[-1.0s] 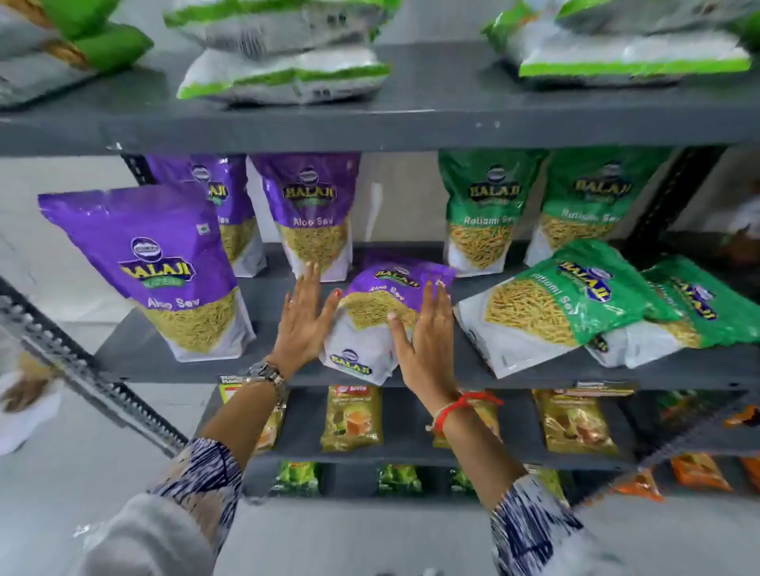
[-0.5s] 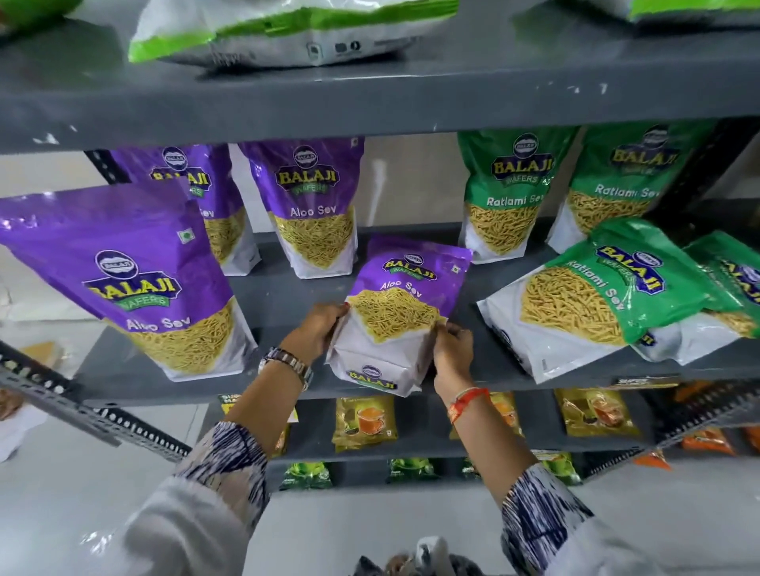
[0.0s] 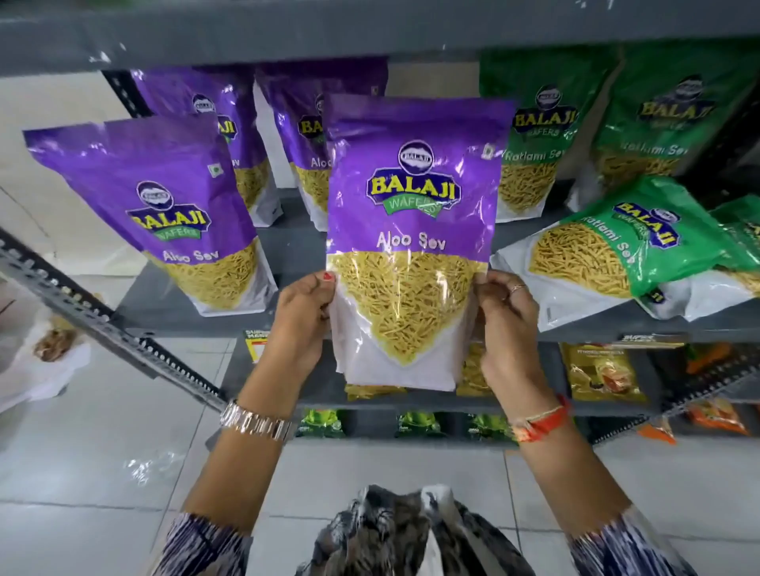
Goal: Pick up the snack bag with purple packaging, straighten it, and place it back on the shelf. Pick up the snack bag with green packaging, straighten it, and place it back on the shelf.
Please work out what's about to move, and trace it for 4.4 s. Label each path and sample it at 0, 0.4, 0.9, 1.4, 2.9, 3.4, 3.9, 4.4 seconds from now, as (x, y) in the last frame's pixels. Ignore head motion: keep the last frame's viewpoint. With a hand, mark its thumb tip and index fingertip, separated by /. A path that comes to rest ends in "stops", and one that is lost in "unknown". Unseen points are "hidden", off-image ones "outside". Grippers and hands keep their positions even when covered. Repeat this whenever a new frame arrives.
purple Balaji Aloo Sev bag: (410, 243) (393, 237) (352, 226) (329, 223) stops
green Balaji Ratlami Sev bag: (612, 252) (612, 252) (612, 252) (613, 248) (584, 207) (551, 210) (560, 205) (560, 205)
green Balaji Ratlami Sev bag: (730, 264) (730, 264) (730, 264) (730, 264) (730, 264) (730, 264) (754, 254) (709, 265)
left hand: (336, 282)/(340, 291) (315, 283)/(320, 288) (295, 258)/(301, 251) (415, 300)/(404, 283) (491, 238)/(512, 234) (483, 238)/(496, 238) (689, 259)/(693, 254) (684, 231)/(670, 224)
right hand: (478, 286)/(478, 277) (467, 280)/(468, 275) (407, 242)/(404, 243) (551, 265)/(571, 260) (654, 235)/(640, 224) (608, 234)/(584, 232) (756, 286)/outside (758, 309)/(735, 300)

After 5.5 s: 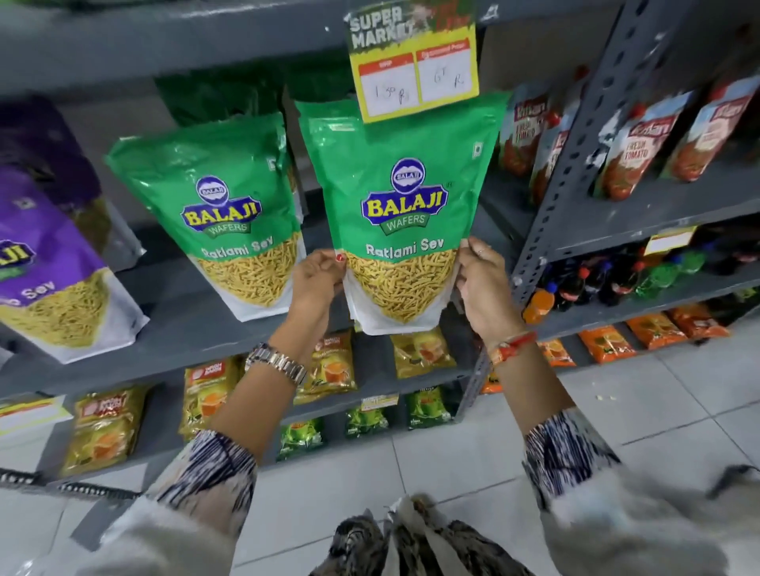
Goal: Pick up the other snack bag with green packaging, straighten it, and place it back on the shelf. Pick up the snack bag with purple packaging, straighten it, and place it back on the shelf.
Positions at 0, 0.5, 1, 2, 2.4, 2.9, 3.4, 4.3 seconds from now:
purple Balaji Aloo Sev bag: (42, 273) (42, 273) (42, 273) (42, 273) (42, 273) (42, 273) (27, 276) (25, 278)
green Balaji Ratlami Sev bag: (226, 223) (226, 223) (226, 223) (242, 225) stops
green Balaji Ratlami Sev bag: (401, 220) (386, 205) (381, 203) (392, 226) stops
left hand: (342, 265)/(345, 260) (340, 236)/(343, 230) (334, 234)/(341, 236) (215, 263)/(223, 257) (173, 302)/(178, 291) outside outside outside
right hand: (459, 247)/(443, 242) (436, 215)/(418, 212) (433, 215)/(416, 214) (292, 251)/(311, 245) (272, 293)/(278, 286) (107, 285)/(131, 273) (72, 302)/(92, 295) outside

